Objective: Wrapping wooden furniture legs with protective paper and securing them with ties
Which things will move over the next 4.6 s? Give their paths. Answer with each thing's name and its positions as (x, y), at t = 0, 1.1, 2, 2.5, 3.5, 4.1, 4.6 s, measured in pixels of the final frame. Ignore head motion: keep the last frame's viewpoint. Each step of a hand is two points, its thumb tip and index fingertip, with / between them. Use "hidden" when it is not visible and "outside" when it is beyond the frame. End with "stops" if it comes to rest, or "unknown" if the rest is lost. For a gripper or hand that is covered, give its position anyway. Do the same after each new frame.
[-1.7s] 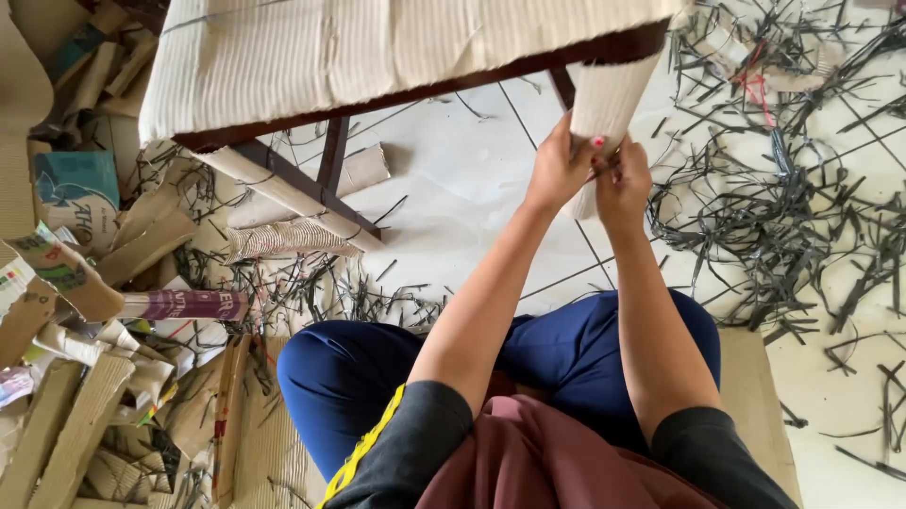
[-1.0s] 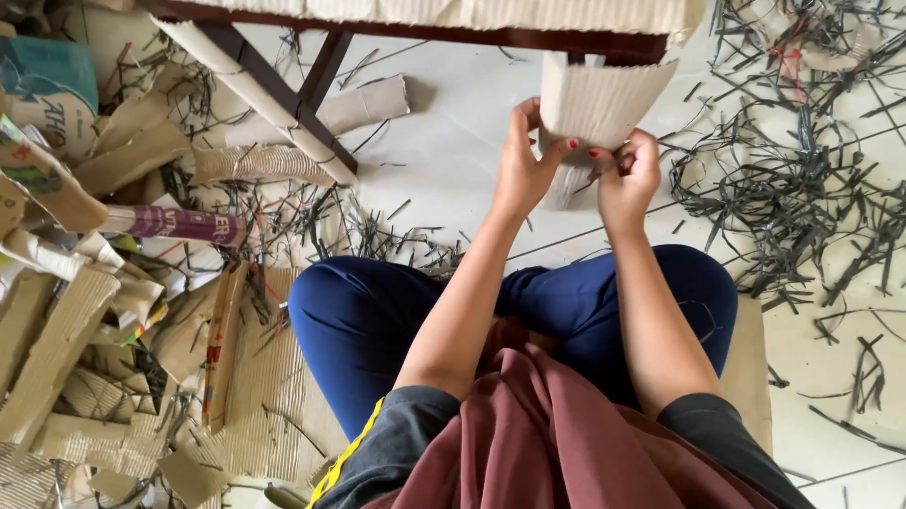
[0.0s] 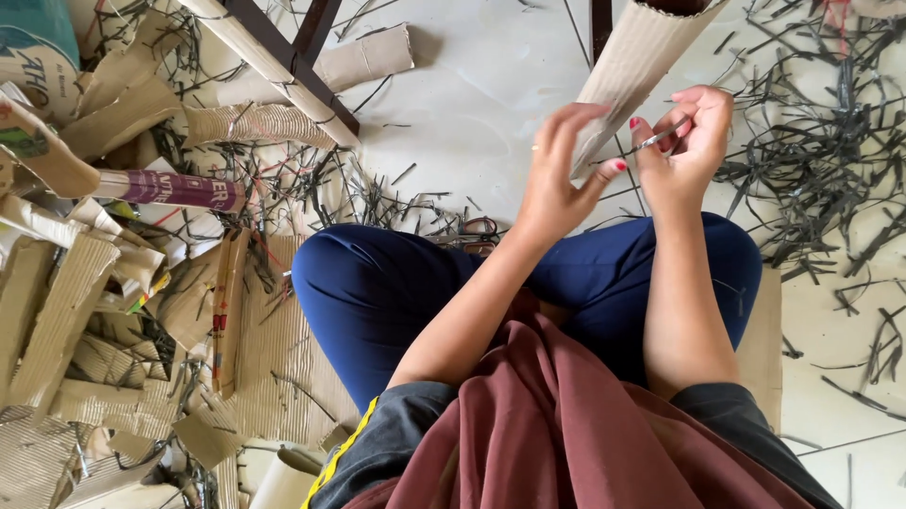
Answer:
corrugated cardboard sleeve: (634, 68) (634, 68) (634, 68) (634, 68) (668, 71) (772, 88) (772, 88)
black plastic tie strip: (657, 137) (718, 106) (615, 31) (702, 71) (614, 83) (671, 71) (674, 73)
left hand: (627, 162)/(604, 108) (624, 129)/(630, 118) (592, 40)/(610, 20) (559, 45)/(598, 34) (584, 119)/(599, 111) (664, 89)/(682, 68) (662, 106)/(683, 95)
right hand: (639, 125)/(678, 100) (789, 99)/(788, 87) (722, 29)/(708, 36) (739, 29)/(719, 84) (632, 80)/(713, 11) (654, 90)/(661, 71) (662, 91)/(681, 82)

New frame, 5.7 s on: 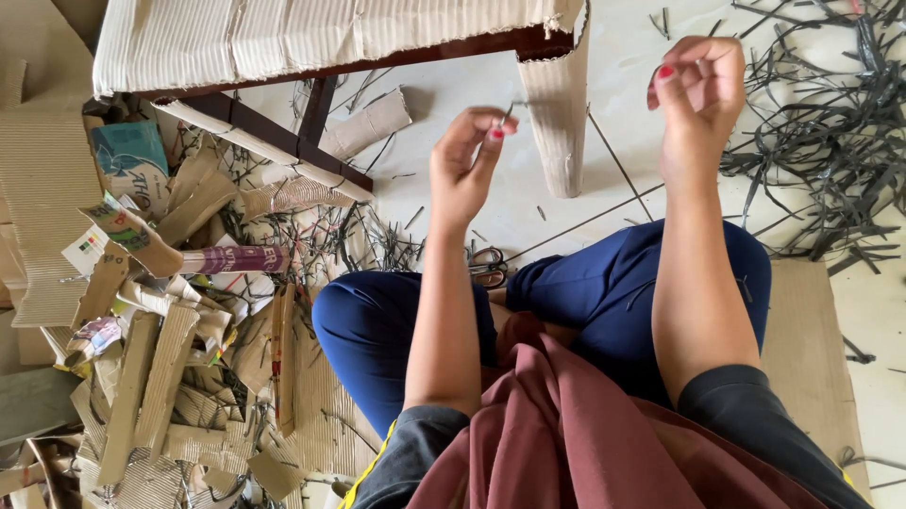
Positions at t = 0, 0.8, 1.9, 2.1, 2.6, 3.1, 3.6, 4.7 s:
black plastic tie strip: (521, 106) (550, 142) hidden hidden (610, 122) (546, 88) (540, 72) (534, 86)
left hand: (503, 134)/(511, 130) (513, 153)/(525, 144) (501, 140)/(510, 132) (491, 118)/(494, 101) (524, 76)/(527, 56) (536, 102)/(538, 83) (520, 102)/(532, 105) (523, 122)/(530, 113)
right hand: (660, 71)/(683, 60) (643, 134)/(654, 121) (828, 13)/(799, 18) outside (631, 18)/(624, 48) (613, 40)/(611, 61) (610, 32)/(600, 57) (645, 48)/(630, 37)

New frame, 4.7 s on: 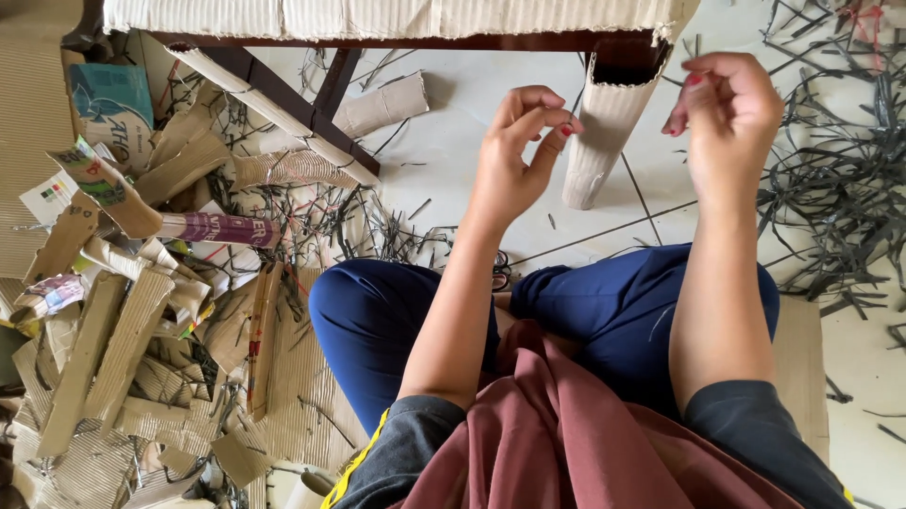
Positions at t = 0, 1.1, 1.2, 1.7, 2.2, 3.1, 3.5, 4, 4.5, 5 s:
black plastic tie strip: (580, 99) (624, 124) (619, 136) (644, 119) (620, 126) (611, 120) (630, 117) (623, 126) (620, 120) (615, 114)
left hand: (564, 134)/(576, 127) (603, 130)/(604, 127) (600, 134)/(612, 118) (624, 153)/(615, 87) (600, 136)/(601, 104) (612, 130)/(621, 140) (586, 118)/(592, 121) (582, 121)/(586, 128) (578, 136)/(577, 139) (599, 150)/(585, 120)
right hand: (697, 79)/(686, 66) (626, 140)/(621, 142) (622, 137)/(621, 138) (652, 113)/(660, 125) (634, 127)/(629, 122) (639, 143)/(623, 146) (674, 113)/(666, 113) (647, 147)/(648, 163) (651, 124)/(658, 138) (650, 117)/(651, 128)

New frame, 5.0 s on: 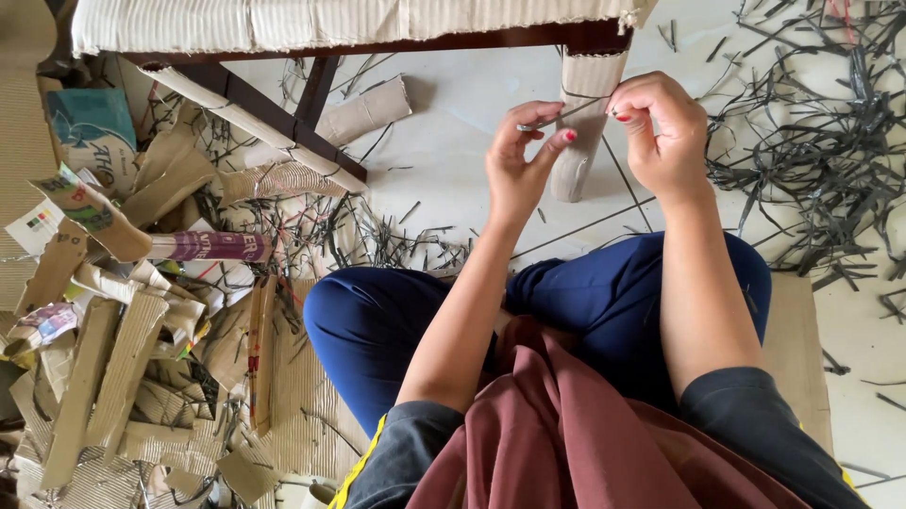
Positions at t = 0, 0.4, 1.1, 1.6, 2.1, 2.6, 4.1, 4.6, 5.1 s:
black-handled scissors: hidden hidden hidden hidden hidden hidden (473, 261) (456, 260) (509, 213)
left hand: (572, 138)/(556, 110) (583, 123)/(597, 120) (591, 108)/(599, 101) (592, 100)/(589, 88) (576, 111)/(560, 98) (586, 124)/(549, 106) (473, 170)/(468, 157) (440, 205)/(435, 192) (447, 209)/(446, 197)
right hand: (617, 103)/(619, 113) (609, 113)/(613, 116) (618, 114)/(631, 107) (602, 108)/(603, 111) (611, 107)/(603, 99) (614, 114)/(601, 111) (594, 195)/(583, 189) (494, 273)/(489, 259) (569, 236)/(561, 222)

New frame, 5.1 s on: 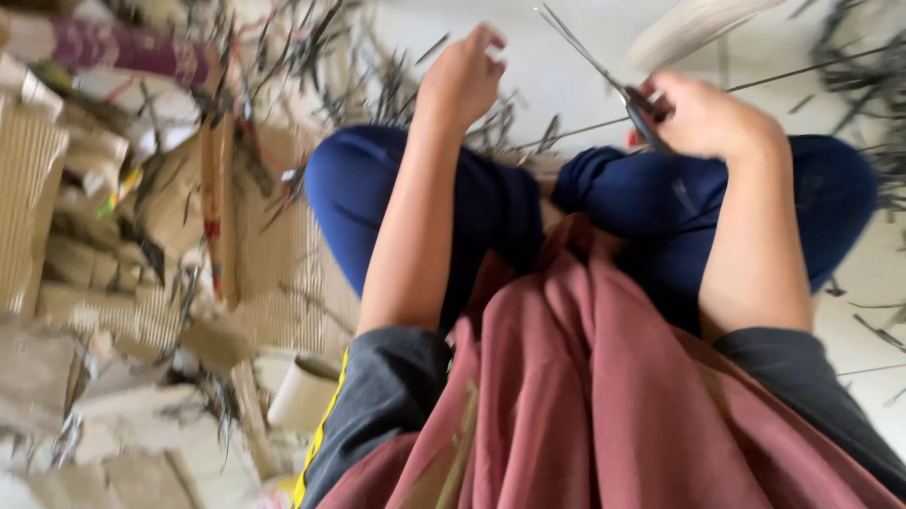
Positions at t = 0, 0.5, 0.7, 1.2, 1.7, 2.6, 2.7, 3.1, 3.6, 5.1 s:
black-handled scissors: (620, 93) (791, 71) (817, 54) (814, 79) (639, 123) (632, 117) (621, 116) (608, 105) (560, 111) (666, 157)
black plastic tie strip: hidden hidden hidden hidden hidden hidden hidden hidden (571, 81) (788, 35)
left hand: (496, 67)/(497, 47) (521, 114)/(521, 95) (520, 125)/(520, 108) (525, 127)/(525, 108) (525, 128)/(525, 107) (536, 163)/(528, 132) (535, 154)/(536, 141) unknown
right hand: (649, 131)/(640, 109) (698, 101)/(721, 83) (704, 89)/(726, 76) (742, 88)/(677, 129) (581, 103)/(572, 131) (672, 109)/(611, 130) (660, 107)/(600, 135) (633, 101)/(591, 138) (559, 138)/(583, 157) (866, 27)/(882, 11)

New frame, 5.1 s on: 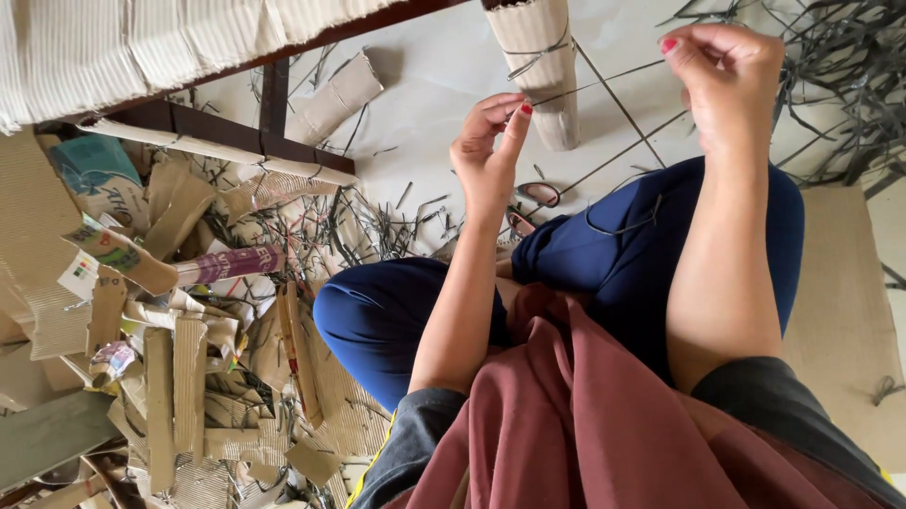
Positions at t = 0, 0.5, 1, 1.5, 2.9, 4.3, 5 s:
black plastic tie strip: (595, 82) (583, 54) (573, 32) (543, 56) (558, 97) (566, 92) (590, 84)
left hand: (524, 116)/(524, 111) (480, 117)/(482, 114) (475, 45)/(473, 9) (501, 89)/(508, 73) (545, 132)/(540, 84) (525, 133)/(547, 118) (572, 106)/(585, 91)
right hand: (661, 49)/(663, 35) outside/(725, 16) (593, 0)/(592, 1) (591, 41)/(583, 33) (560, 101)/(568, 89) (612, 63)/(604, 62) (603, 90)/(602, 86)

